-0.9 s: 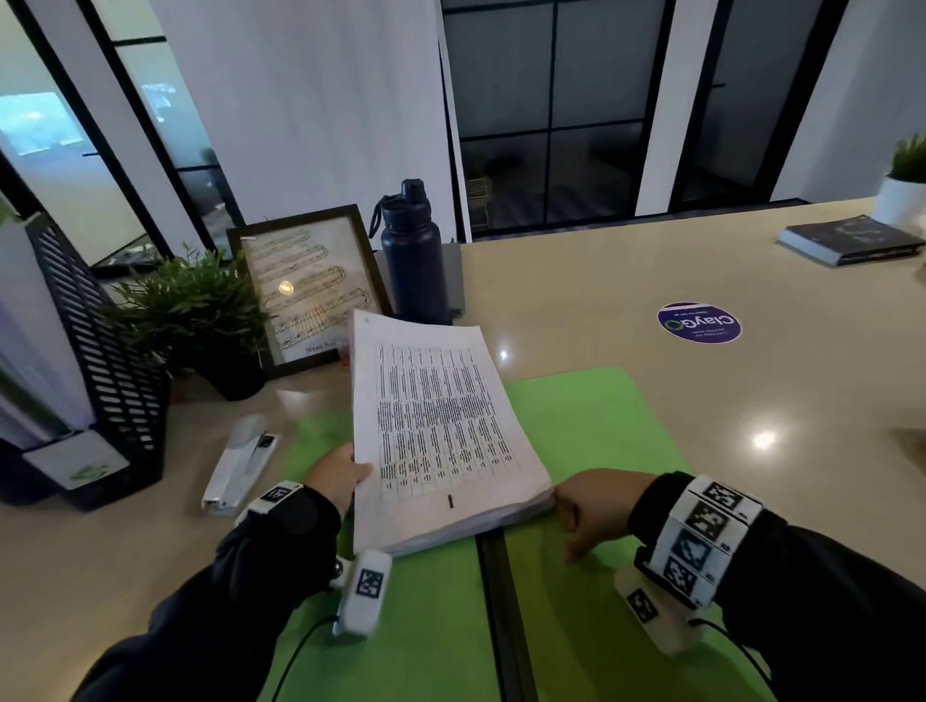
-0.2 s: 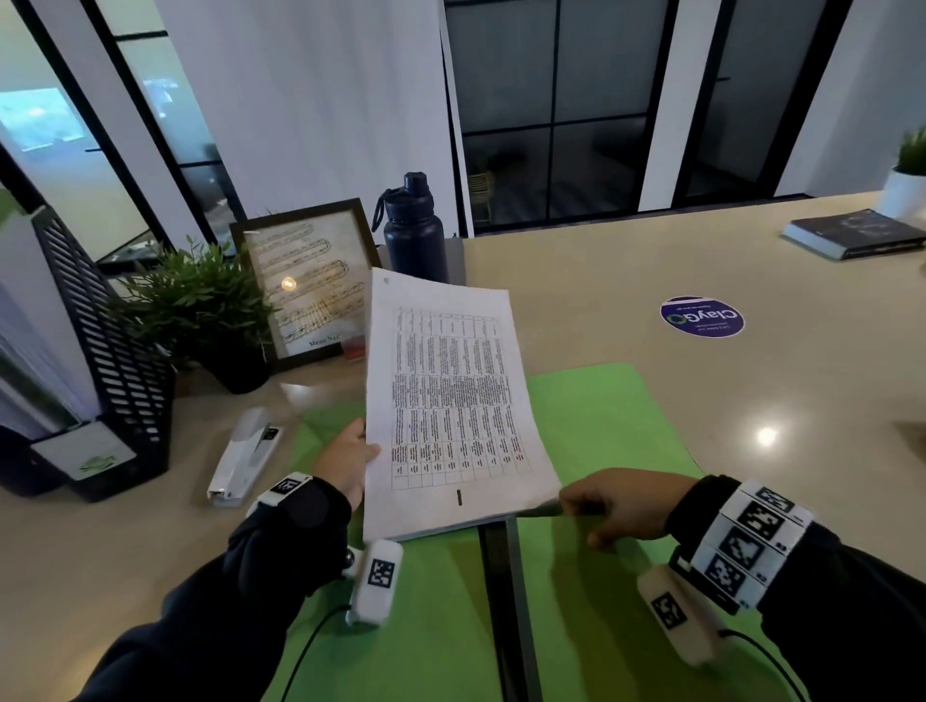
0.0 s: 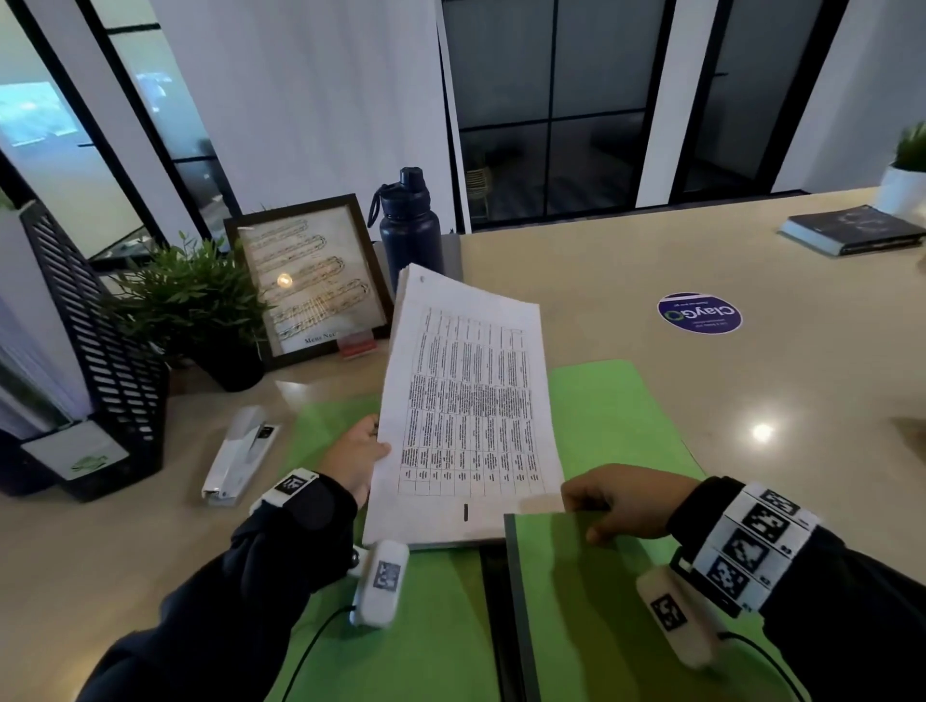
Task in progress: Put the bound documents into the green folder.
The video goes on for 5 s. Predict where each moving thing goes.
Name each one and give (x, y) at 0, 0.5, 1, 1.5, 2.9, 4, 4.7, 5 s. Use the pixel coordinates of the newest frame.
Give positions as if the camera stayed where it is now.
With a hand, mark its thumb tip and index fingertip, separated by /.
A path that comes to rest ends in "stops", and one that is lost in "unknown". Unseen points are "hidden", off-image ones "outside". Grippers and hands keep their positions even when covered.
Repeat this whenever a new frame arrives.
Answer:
stapled stack of white printed documents: (466, 410) (460, 385) (468, 412) (484, 435) (587, 424) (582, 418) (587, 422) (584, 426)
green folder with black spine: (499, 553) (490, 529) (489, 532) (496, 525) (486, 508) stops
left hand: (387, 454)/(402, 425) (364, 426)/(383, 391) (405, 464)/(406, 433) (411, 502)/(422, 451) (485, 546)/(504, 554) (504, 478)/(489, 482) (514, 475)/(496, 487) (483, 453)/(463, 469)
right hand: (588, 535)/(583, 524) (576, 499)/(567, 495) (564, 503)/(565, 501) (565, 501)/(573, 498) (559, 488)/(569, 487) (563, 488)/(566, 487) (562, 492)/(566, 485) (607, 492)/(609, 464)

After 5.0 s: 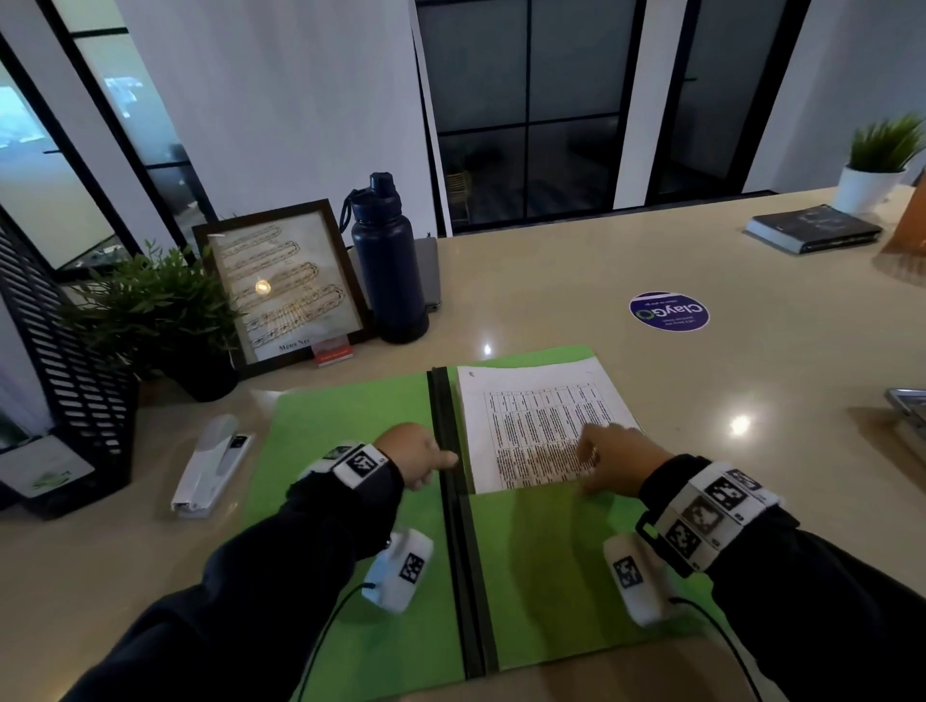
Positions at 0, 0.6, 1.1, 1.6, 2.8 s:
green folder with black spine: (456, 507) (459, 505) (458, 495) (601, 460) (389, 480)
left hand: (457, 455)/(438, 471) (259, 498)/(245, 516) (240, 446)/(315, 487) (551, 406)/(567, 403) (355, 498)/(354, 466)
right hand: (580, 489)/(580, 462) (480, 530)/(464, 461) (501, 513)/(482, 441) (702, 390)/(682, 416) (468, 470)/(479, 462)

